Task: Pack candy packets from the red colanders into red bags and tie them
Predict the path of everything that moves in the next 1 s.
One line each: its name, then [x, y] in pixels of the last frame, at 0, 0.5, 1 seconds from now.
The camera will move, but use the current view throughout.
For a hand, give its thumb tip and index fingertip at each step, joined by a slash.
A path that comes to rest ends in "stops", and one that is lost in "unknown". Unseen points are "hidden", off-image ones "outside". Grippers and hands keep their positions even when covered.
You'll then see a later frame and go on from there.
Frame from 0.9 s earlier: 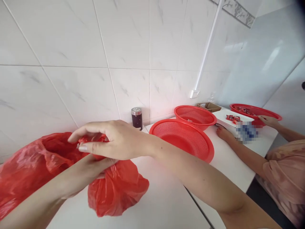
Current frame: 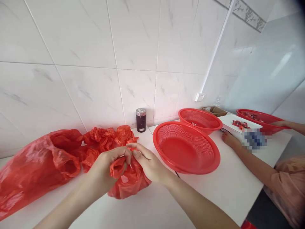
red plastic bag: [129, 178] [135, 201] [142, 192]
left hand: [124, 170]/[128, 170] [128, 185]/[140, 171] [125, 169]/[127, 175]
right hand: [134, 149]/[126, 145] [145, 176]/[147, 186] [167, 180]/[167, 186]

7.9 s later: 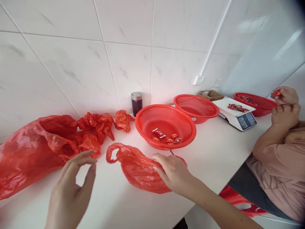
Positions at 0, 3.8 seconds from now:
red plastic bag: [145, 170] [163, 166]
handful of candy packets: [167, 137] [168, 143]
left hand: [103, 168]/[103, 164] [140, 175]/[146, 146]
right hand: [157, 165]/[152, 163] [165, 138]/[167, 131]

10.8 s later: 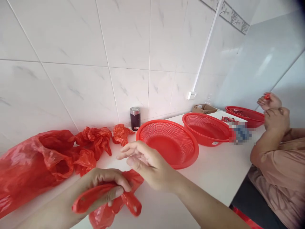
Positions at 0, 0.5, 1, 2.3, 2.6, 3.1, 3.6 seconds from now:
red plastic bag: hidden [120, 214] [110, 215] [123, 218] [125, 220] [121, 214] [115, 216]
right hand: [128, 165]/[120, 160] [123, 181]/[125, 187] [149, 181]/[152, 192] [133, 191]/[133, 193] [137, 188]/[138, 194] [141, 185]/[141, 190] [145, 182]/[144, 188]

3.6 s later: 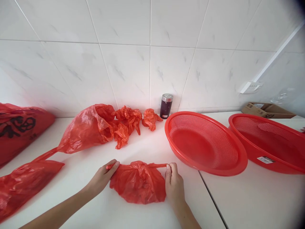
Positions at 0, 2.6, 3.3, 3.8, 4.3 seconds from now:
crumpled red plastic bag: [151, 119] [151, 119] [151, 119] [155, 120] [161, 163]
right hand: [168, 168]/[166, 173] [269, 176]/[275, 169] [265, 163]/[266, 157] [192, 163]/[190, 151] [174, 156]/[172, 153]

